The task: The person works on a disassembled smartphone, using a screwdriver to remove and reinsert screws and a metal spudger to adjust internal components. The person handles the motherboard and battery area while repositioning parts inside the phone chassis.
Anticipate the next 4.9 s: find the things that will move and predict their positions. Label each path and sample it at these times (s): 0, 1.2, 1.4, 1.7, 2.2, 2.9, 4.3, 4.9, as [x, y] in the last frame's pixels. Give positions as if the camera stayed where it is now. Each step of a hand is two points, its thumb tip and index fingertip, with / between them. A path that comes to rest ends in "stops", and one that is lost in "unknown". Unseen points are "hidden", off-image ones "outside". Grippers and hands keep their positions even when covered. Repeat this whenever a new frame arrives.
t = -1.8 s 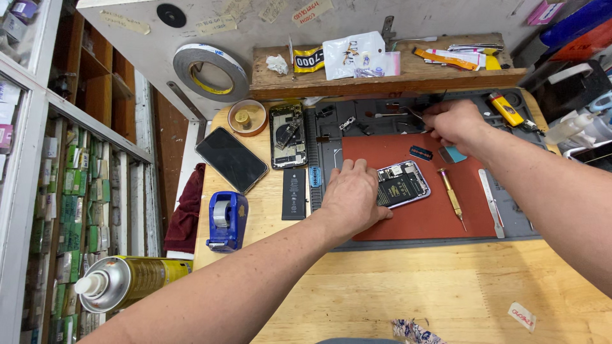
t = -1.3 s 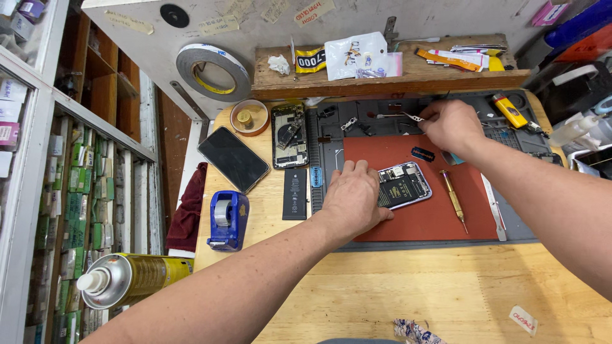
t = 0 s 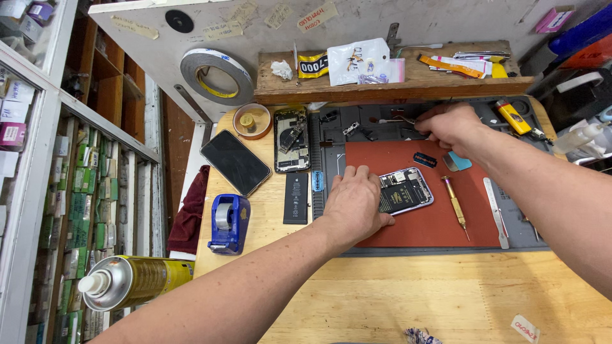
opened smartphone chassis with battery: [400, 192] [400, 192] [400, 192] [400, 192] [404, 210] [398, 185] stops
metal tweezers: [409, 120] [414, 117] [412, 125] [414, 136] [419, 142] [425, 157] [419, 186] [419, 182]
small white adhesive strip: hidden hidden hidden [397, 131] [402, 134] [401, 160] [391, 227] [391, 227]
left hand: [392, 224]/[370, 190] [390, 226]/[371, 189] [389, 227]/[371, 190] [389, 233]/[369, 197] [383, 238]/[371, 203] [387, 190]/[377, 162] [385, 181]/[388, 168] [386, 183]/[388, 168]
right hand: [418, 127]/[419, 125] [421, 125]/[422, 121] [418, 133]/[419, 129] [419, 142]/[419, 139] [423, 149]/[423, 145] [435, 158]/[431, 158] [417, 192]/[416, 180] [417, 190]/[415, 179]

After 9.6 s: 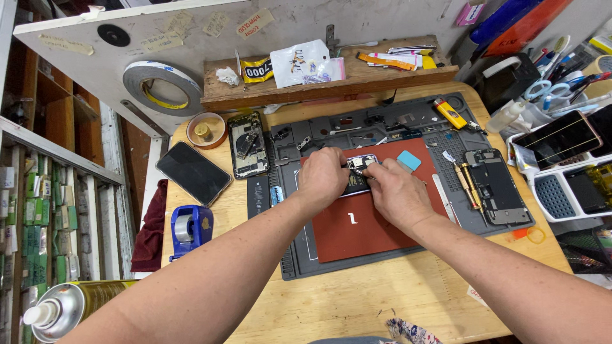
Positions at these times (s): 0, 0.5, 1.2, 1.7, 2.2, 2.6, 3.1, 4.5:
metal tweezers: [361, 173] [361, 171] [364, 173] [372, 173] [372, 174] [374, 176] [390, 166] [389, 169]
right hand: [372, 182]/[370, 175] [372, 181]/[370, 175] [374, 181]/[371, 175] [374, 180]/[373, 171] [373, 180]/[372, 172] [373, 181]/[372, 172] [387, 171]/[387, 162] [370, 176]/[370, 182]

